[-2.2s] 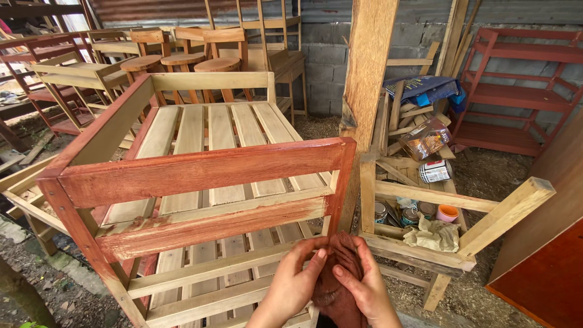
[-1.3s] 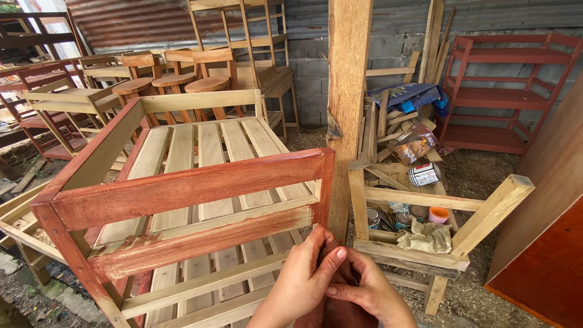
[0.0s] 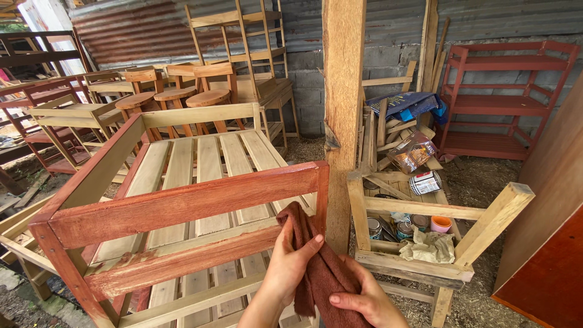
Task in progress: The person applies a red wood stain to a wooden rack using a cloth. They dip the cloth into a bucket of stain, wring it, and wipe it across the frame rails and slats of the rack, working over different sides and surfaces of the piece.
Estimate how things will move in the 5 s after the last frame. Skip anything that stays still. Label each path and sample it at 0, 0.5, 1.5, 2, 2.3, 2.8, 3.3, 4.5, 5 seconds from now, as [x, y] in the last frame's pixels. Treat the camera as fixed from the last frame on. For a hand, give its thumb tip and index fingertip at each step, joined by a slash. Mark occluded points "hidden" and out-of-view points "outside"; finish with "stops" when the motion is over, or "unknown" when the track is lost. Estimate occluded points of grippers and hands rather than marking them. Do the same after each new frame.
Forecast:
reddish-brown cloth: [321, 269] [333, 265] [335, 261] [333, 261] [332, 261] [331, 247] [330, 273] [302, 273] [326, 281]
left hand: [320, 234]/[309, 213] [326, 219]/[314, 203] [330, 225]/[313, 211] [326, 225]/[314, 220] [327, 229]/[312, 208] [334, 243]/[322, 233] [326, 237]/[313, 239] [303, 235]/[299, 229] [334, 251]/[323, 250]
right hand: [333, 297]/[334, 257] [328, 262]/[324, 233] [323, 276]/[321, 235] [324, 276]/[320, 235] [323, 276]/[318, 243] [320, 286]/[319, 242] [315, 285]/[317, 234] [295, 278]/[307, 237] [320, 301]/[325, 254]

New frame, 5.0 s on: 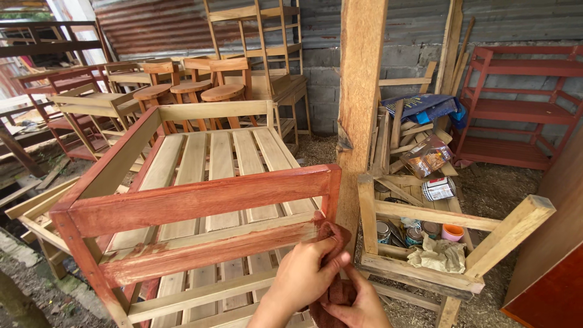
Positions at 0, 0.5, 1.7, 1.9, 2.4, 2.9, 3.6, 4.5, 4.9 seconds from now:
reddish-brown cloth: [335, 287] [312, 285] [165, 298] [161, 305] [164, 286] [161, 291] [174, 302] [164, 320] [145, 324]
left hand: [346, 258]/[334, 255] [304, 256]/[310, 252] [119, 270]/[111, 265] [117, 264]/[110, 251] [122, 240]/[117, 234] [124, 241]/[119, 237] [135, 260]/[147, 257] [141, 275]/[149, 280] [100, 265]/[96, 253]
right hand: [327, 305]/[334, 258] [334, 260]/[314, 243] [137, 281]/[166, 243] [137, 278]/[176, 244] [147, 272]/[155, 242] [149, 261]/[148, 241] [160, 268]/[160, 258] [157, 272]/[157, 263] [130, 280]/[141, 255]

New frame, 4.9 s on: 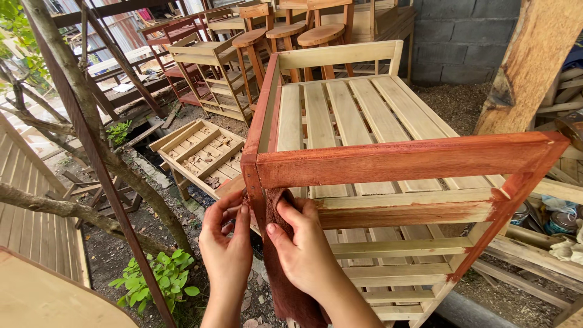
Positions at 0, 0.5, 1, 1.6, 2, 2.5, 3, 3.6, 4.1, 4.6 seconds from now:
reddish-brown cloth: [284, 269] [294, 240] [286, 243] [309, 261] [318, 263] [316, 263] [312, 259] [325, 256] [402, 257] [463, 260]
left hand: [245, 209]/[241, 198] [252, 197]/[257, 191] [257, 195]/[261, 191] [258, 195]/[263, 192] [258, 195]/[264, 192] [260, 196]/[267, 193] [264, 196]/[269, 193] [254, 207]/[248, 193] [334, 245]/[340, 238] [409, 271]/[411, 252]
right hand: [270, 227]/[276, 204] [279, 223]/[273, 191] [279, 224]/[272, 195] [292, 220]/[283, 210] [313, 225]/[296, 206] [304, 218]/[285, 211] [294, 227]/[287, 211] [330, 228]/[318, 203] [406, 231]/[402, 206] [471, 229]/[475, 202]

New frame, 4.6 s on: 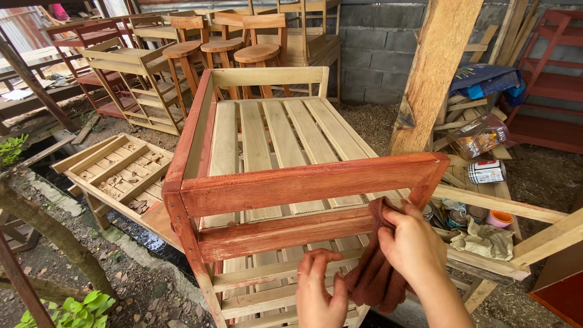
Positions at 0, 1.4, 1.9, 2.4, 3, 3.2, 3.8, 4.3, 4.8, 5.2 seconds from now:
reddish-brown cloth: [377, 260] [402, 297] [422, 261] [424, 250] [375, 255] [322, 261] [437, 252] [369, 255] [270, 257] [283, 256]
left hand: [336, 276]/[337, 259] [395, 265]/[370, 238] [403, 279]/[387, 251] [362, 275]/[358, 254] [301, 256]/[300, 249] [296, 273]/[293, 259] [287, 254]/[281, 229] [273, 269]/[279, 236] [211, 279]/[202, 250] [228, 276]/[218, 247]
right hand: [381, 232]/[384, 209] [396, 289]/[391, 277] [462, 257]/[429, 229] [407, 227]/[425, 202] [361, 245]/[372, 215] [303, 261]/[300, 214] [415, 231]/[425, 202] [356, 244]/[369, 209] [249, 260]/[252, 222] [272, 258]/[275, 219]

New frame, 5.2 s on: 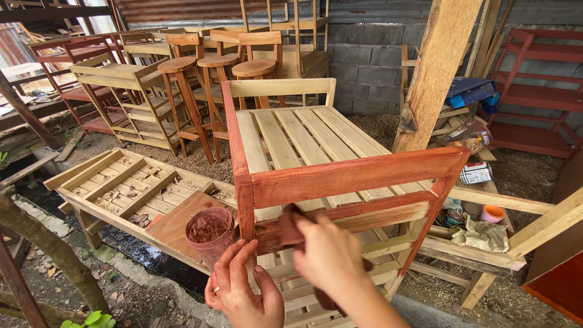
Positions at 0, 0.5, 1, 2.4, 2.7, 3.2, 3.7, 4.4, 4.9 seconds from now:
reddish-brown cloth: [310, 251] [420, 236] [304, 257] [356, 242] [301, 261] [336, 244] [274, 274] [352, 254] [295, 258]
left hand: [259, 272]/[251, 244] [255, 275]/[234, 247] [234, 281]/[221, 257] [251, 252]/[233, 241] [249, 253]/[232, 246] [251, 254]/[234, 245] [245, 259]/[232, 248] [246, 259]/[225, 251] [244, 260]/[218, 243]
right hand: [300, 253]/[299, 217] [412, 220]/[429, 202] [263, 254]/[280, 238] [344, 223]/[355, 223] [264, 243]/[269, 242] [322, 232]/[334, 227] [256, 264]/[256, 256] [318, 230]/[323, 229] [261, 244]/[268, 236]

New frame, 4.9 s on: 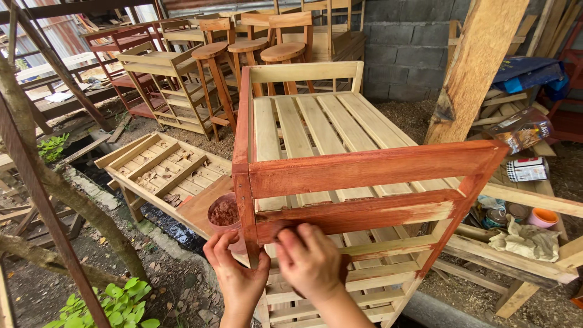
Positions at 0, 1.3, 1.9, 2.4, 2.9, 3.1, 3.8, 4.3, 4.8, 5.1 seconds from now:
reddish-brown cloth: [310, 255] [448, 254] [452, 246] [449, 251] [424, 268] [428, 268] [443, 251] [385, 241] [286, 263] [318, 253]
left hand: [259, 251]/[233, 233] [341, 273]/[355, 257] [344, 270]/[355, 259] [339, 266]/[356, 258] [337, 268]/[356, 261] [336, 269]/[353, 265] [276, 273]/[263, 264] [259, 284]/[247, 259] [269, 269]/[251, 249] [260, 273]/[258, 245]
right hand: [276, 237]/[282, 231] [451, 225]/[466, 225] [438, 217]/[452, 215] [428, 217]/[440, 216] [438, 228]/[448, 223] [441, 228]/[447, 227] [457, 214]/[470, 213] [370, 218]/[379, 213] [236, 235]/[245, 229] [305, 218]/[316, 220]

